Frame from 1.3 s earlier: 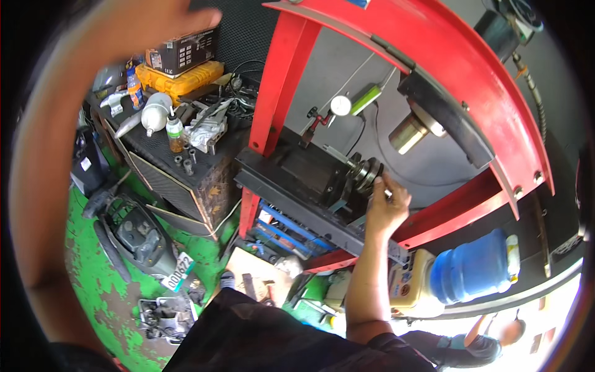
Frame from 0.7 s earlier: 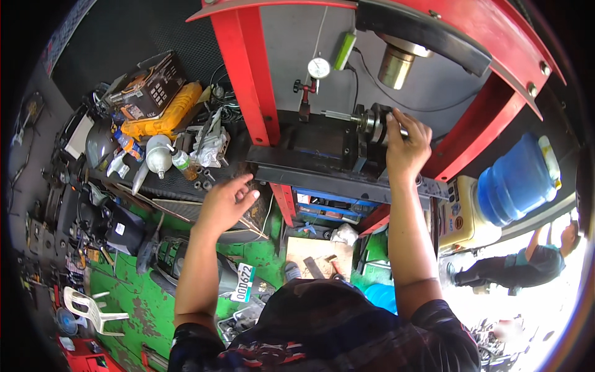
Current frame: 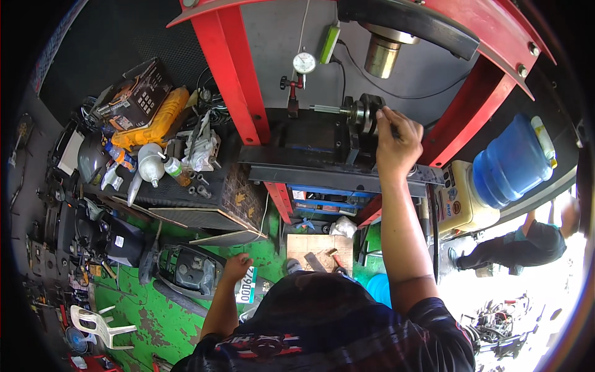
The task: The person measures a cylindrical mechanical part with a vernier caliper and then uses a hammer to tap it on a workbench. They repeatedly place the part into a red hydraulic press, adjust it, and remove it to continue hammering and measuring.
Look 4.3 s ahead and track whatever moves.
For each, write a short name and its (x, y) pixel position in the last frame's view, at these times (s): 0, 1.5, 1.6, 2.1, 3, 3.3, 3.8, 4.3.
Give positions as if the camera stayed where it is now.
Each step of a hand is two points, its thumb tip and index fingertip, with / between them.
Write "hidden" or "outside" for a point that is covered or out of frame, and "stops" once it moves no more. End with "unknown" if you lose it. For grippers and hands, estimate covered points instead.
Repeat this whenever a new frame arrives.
steel crankshaft with connecting rod: (366, 114) (370, 111) (372, 113) (372, 113) (358, 122) (322, 176) (257, 225) (203, 225)
left hand: (253, 260)/(247, 255) (319, 135)/(315, 130) (322, 133)/(319, 130) (324, 130)/(322, 130) (322, 146)/(335, 146) (273, 160)/(319, 144) (214, 223)/(247, 190) (177, 223)/(201, 199)
right hand: (382, 116)/(386, 110) (374, 125)/(380, 123) (372, 127)/(378, 125) (375, 137)/(382, 130) (411, 102)/(397, 133) (382, 266)/(357, 247) (292, 243)/(275, 222) (229, 233)/(213, 224)

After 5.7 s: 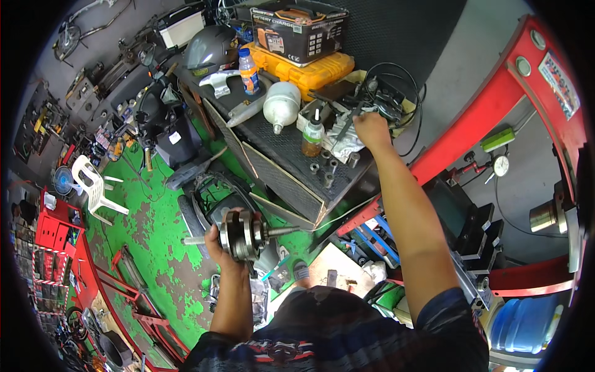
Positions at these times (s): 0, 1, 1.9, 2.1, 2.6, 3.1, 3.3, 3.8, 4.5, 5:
steel crankshaft with connecting rod: (243, 234) (243, 244) (276, 248) (276, 247) (277, 243) (279, 240) (279, 242) (278, 248) (274, 255) (271, 256)
steel vernier caliper: (350, 122) (383, 97) (290, 223) (291, 221) (291, 217) (293, 216) (293, 218) (292, 225) (288, 232) (285, 234)
left hand: (209, 227)/(238, 209) (210, 237)/(239, 216) (229, 231)/(274, 227) (229, 236)/(275, 228) (232, 235)/(279, 224) (234, 234)/(280, 222) (235, 236)/(279, 222) (232, 245)/(275, 223) (232, 254)/(265, 223) (228, 257)/(262, 225)
right hand: (358, 123)/(362, 122) (378, 97)/(368, 93) (319, 240)/(302, 211) (322, 238)/(304, 209) (323, 232)/(307, 204) (332, 228)/(309, 203) (336, 228)/(309, 203) (330, 238)/(307, 209) (329, 243)/(305, 215) (325, 246)/(300, 219)

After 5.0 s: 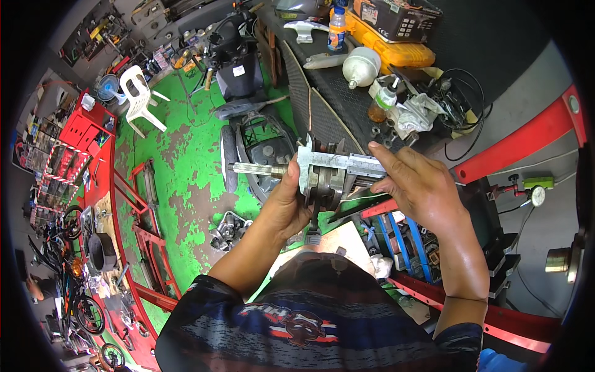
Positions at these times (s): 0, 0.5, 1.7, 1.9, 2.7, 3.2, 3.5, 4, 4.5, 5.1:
steel crankshaft with connecting rod: (324, 181) (323, 179) (335, 147) (329, 163) (333, 173) (331, 176) (327, 180) stops
steel vernier caliper: (347, 163) (346, 163) (388, 117) (361, 133) (362, 145) (357, 150) (353, 157) (349, 162) stops
left hand: (284, 161)/(323, 151) (281, 159)/(322, 149) (314, 124)/(332, 111) (307, 132)/(333, 131) (301, 137)/(337, 146) (299, 142)/(333, 146) (299, 155)/(325, 147) (290, 161)/(321, 146) stops
right hand: (381, 189)/(375, 146) (378, 189)/(373, 146) (370, 147)/(378, 143) (364, 152)/(380, 140) (389, 171)/(386, 138) (389, 176)/(383, 141) (395, 186)/(381, 144) (393, 187)/(381, 141) (389, 189)/(381, 142) (386, 189)/(379, 143)

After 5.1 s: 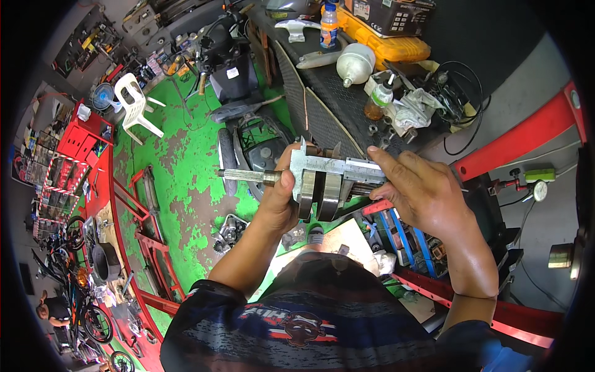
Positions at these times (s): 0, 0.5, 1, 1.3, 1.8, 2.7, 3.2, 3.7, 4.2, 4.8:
steel crankshaft with connecting rod: (320, 189) (319, 188) (329, 212) (339, 186) (342, 193) (338, 193) (336, 195) (334, 195) (332, 193) (336, 202)
steel vernier caliper: (344, 167) (373, 154) (391, 166) (372, 159) (372, 168) (367, 171) (362, 173) (361, 174) (360, 172) (363, 179)
left hand: (283, 174)/(314, 149) (277, 158)/(320, 148) (285, 226)/(330, 144) (312, 153)/(345, 141) (306, 152)/(348, 154) (306, 158)/(343, 154) (306, 165)/(337, 155) (302, 165)/(338, 155) (294, 160)/(340, 153) (308, 179)/(339, 156)
right hand: (385, 192)/(375, 147) (362, 178)/(375, 167) (364, 194)/(363, 178) (370, 181)/(392, 168) (399, 197)/(405, 166) (397, 200)/(400, 165) (399, 203)/(397, 164) (392, 203)/(396, 166) (394, 202)/(398, 162) (391, 210)/(398, 165)

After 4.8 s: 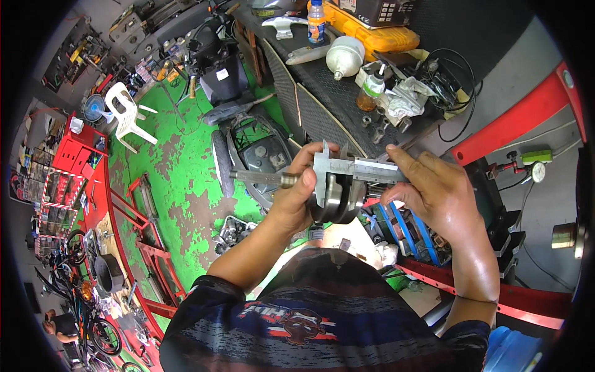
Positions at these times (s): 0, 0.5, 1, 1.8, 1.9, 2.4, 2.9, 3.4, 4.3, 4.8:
steel crankshaft with connecting rod: (335, 194) (338, 193) (337, 193) (339, 194) (340, 194) (338, 194) (338, 194) (339, 197) (345, 187) (364, 183)
steel vernier caliper: (361, 169) (372, 165) (364, 167) (365, 167) (366, 167) (365, 166) (365, 167) (363, 171) (372, 182) (417, 139)
left hand: (305, 173)/(335, 148) (302, 161)/(335, 153) (301, 160)/(340, 153) (304, 163)/(342, 152) (302, 162)/(342, 152) (307, 167)/(343, 150) (310, 169)/(342, 151) (307, 179)/(339, 150) (315, 153)/(350, 153) (344, 161)/(362, 134)
right hand: (391, 199)/(395, 153) (401, 191)/(406, 153) (399, 194)/(399, 156) (400, 199)/(403, 155) (400, 199)/(403, 155) (402, 197)/(400, 152) (398, 200)/(401, 155) (398, 204)/(403, 158) (379, 195)/(393, 178) (402, 165)/(383, 177)

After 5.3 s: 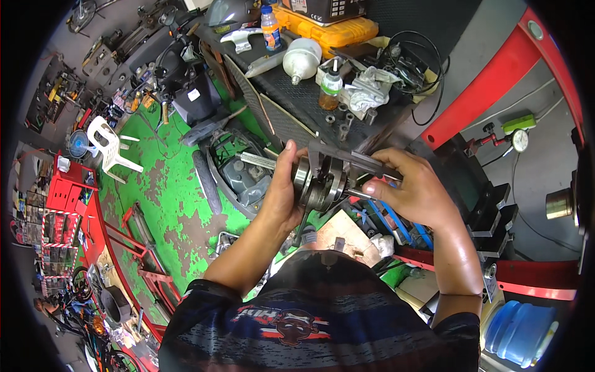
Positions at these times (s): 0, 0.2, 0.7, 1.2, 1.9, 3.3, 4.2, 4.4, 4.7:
steel crankshaft with connecting rod: (320, 182) (322, 185) (321, 185) (319, 187) (317, 195) (312, 194) (289, 181) (278, 182) (271, 191)
steel vernier caliper: (356, 162) (353, 165) (352, 161) (347, 163) (343, 171) (337, 173) (359, 112) (379, 80) (389, 64)
left hand: (292, 141)/(326, 152) (295, 146)/(326, 156) (298, 149)/(327, 155) (292, 152)/(321, 157) (288, 166)/(307, 152) (277, 171)/(307, 146) (264, 156)/(288, 153) (255, 161)/(274, 162) (247, 169)/(263, 167)
right hand: (367, 183)/(375, 158) (375, 185)/(377, 158) (381, 189)/(380, 157) (378, 190)/(376, 156) (379, 196)/(375, 163) (378, 197)/(372, 161) (362, 141)/(369, 123) (375, 100)/(380, 91) (380, 76)/(379, 77)

